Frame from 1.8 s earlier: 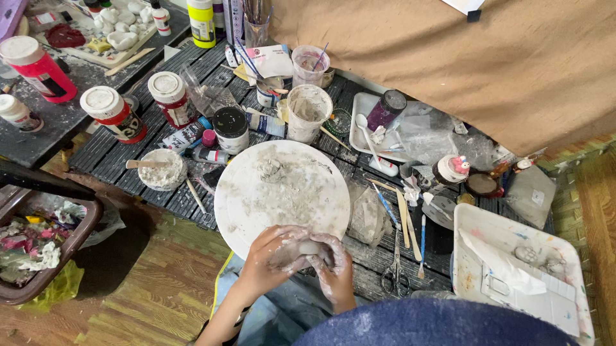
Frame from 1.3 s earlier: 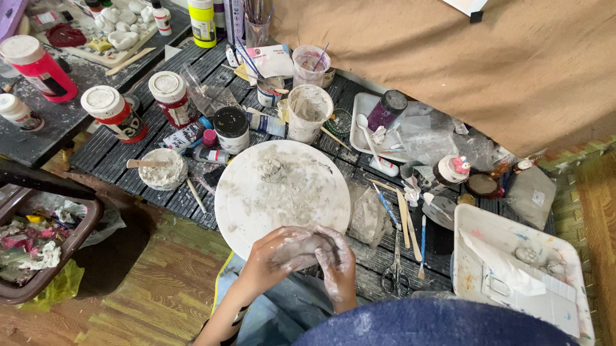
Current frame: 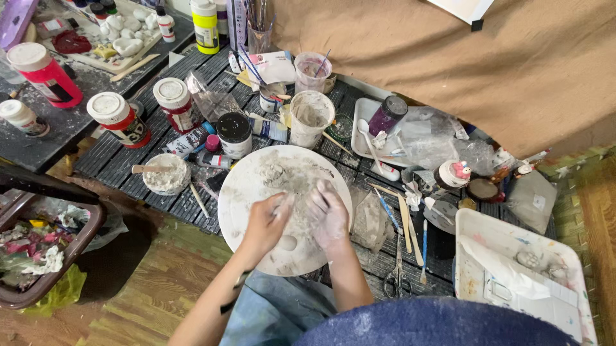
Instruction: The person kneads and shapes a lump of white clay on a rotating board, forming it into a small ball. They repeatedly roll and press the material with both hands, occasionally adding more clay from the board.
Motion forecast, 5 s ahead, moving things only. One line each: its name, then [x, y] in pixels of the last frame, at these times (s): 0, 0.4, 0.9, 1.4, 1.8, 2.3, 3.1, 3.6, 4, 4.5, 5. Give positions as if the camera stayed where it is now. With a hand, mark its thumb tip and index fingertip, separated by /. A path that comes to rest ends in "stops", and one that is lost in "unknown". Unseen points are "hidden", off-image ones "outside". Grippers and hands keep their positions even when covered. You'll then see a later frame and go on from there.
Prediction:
crumbly grey clay lump: [274, 174] [274, 174] [274, 174] [274, 174] [274, 174] [274, 174] [274, 174] [274, 174] [274, 174] [274, 174] [265, 166]
left hand: [291, 202]/[289, 210] [313, 175]/[312, 161] [323, 183]/[326, 176] [306, 205]/[307, 194] [314, 193]/[313, 177] [308, 173]/[306, 169] [343, 142]/[350, 137] [332, 131]/[333, 138] [277, 134]/[284, 131] [335, 176]/[333, 159] [189, 185]/[196, 172]
right hand: [323, 182]/[321, 191] [319, 187]/[306, 169] [324, 166]/[298, 151] [300, 179]/[291, 167] [308, 154]/[308, 163] [323, 152]/[323, 140] [350, 127]/[343, 136] [326, 134]/[331, 119] [324, 175]/[316, 176] [329, 152]/[324, 156] [258, 168]/[264, 153]

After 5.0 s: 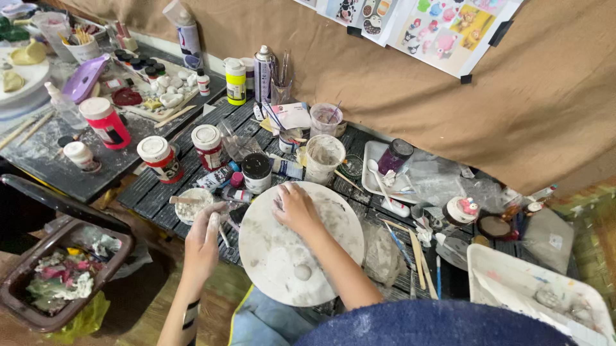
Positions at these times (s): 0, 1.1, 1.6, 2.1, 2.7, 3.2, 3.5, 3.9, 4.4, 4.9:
crumbly grey clay lump: [280, 204] [290, 211] [306, 213] [302, 206] [312, 206] [303, 213] [296, 215] [295, 237] [292, 233] [300, 235]
left hand: [214, 217]/[221, 206] [303, 223]/[298, 208] [310, 217]/[305, 213] [321, 202]/[308, 175] [321, 202]/[309, 206] [318, 220]/[319, 201] [295, 225]/[307, 209] [299, 248]/[305, 226] [299, 246]/[297, 224] [303, 240]/[303, 232]
right hand: [274, 205]/[280, 193] [342, 201]/[345, 179] [341, 229]/[344, 218] [334, 232]/[339, 221] [350, 235]/[351, 226] [346, 234]/[347, 227] [346, 237]/[349, 229] [341, 238]/[344, 230] stops

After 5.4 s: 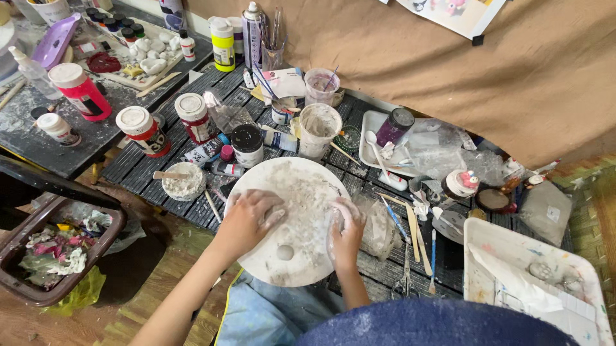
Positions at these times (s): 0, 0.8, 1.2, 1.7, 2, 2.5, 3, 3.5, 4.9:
crumbly grey clay lump: [270, 213] [290, 206] [286, 206] [286, 206] [286, 206] [292, 209] [275, 206] [277, 208] [286, 222]
left hand: [280, 218]/[279, 199] [301, 217]/[302, 201] [305, 240]/[306, 220] [299, 244]/[293, 234] [300, 243]/[291, 228] [269, 233]/[283, 212] [251, 233]/[248, 216] [249, 236]/[246, 219] [246, 240]/[243, 225]
right hand: [334, 215]/[332, 204] [353, 203]/[332, 196] [361, 205]/[332, 192] [352, 220]/[315, 200] [335, 231]/[310, 206] [302, 209]/[299, 201] [266, 205]/[272, 200] [268, 207]/[276, 206] [275, 228]/[282, 205]

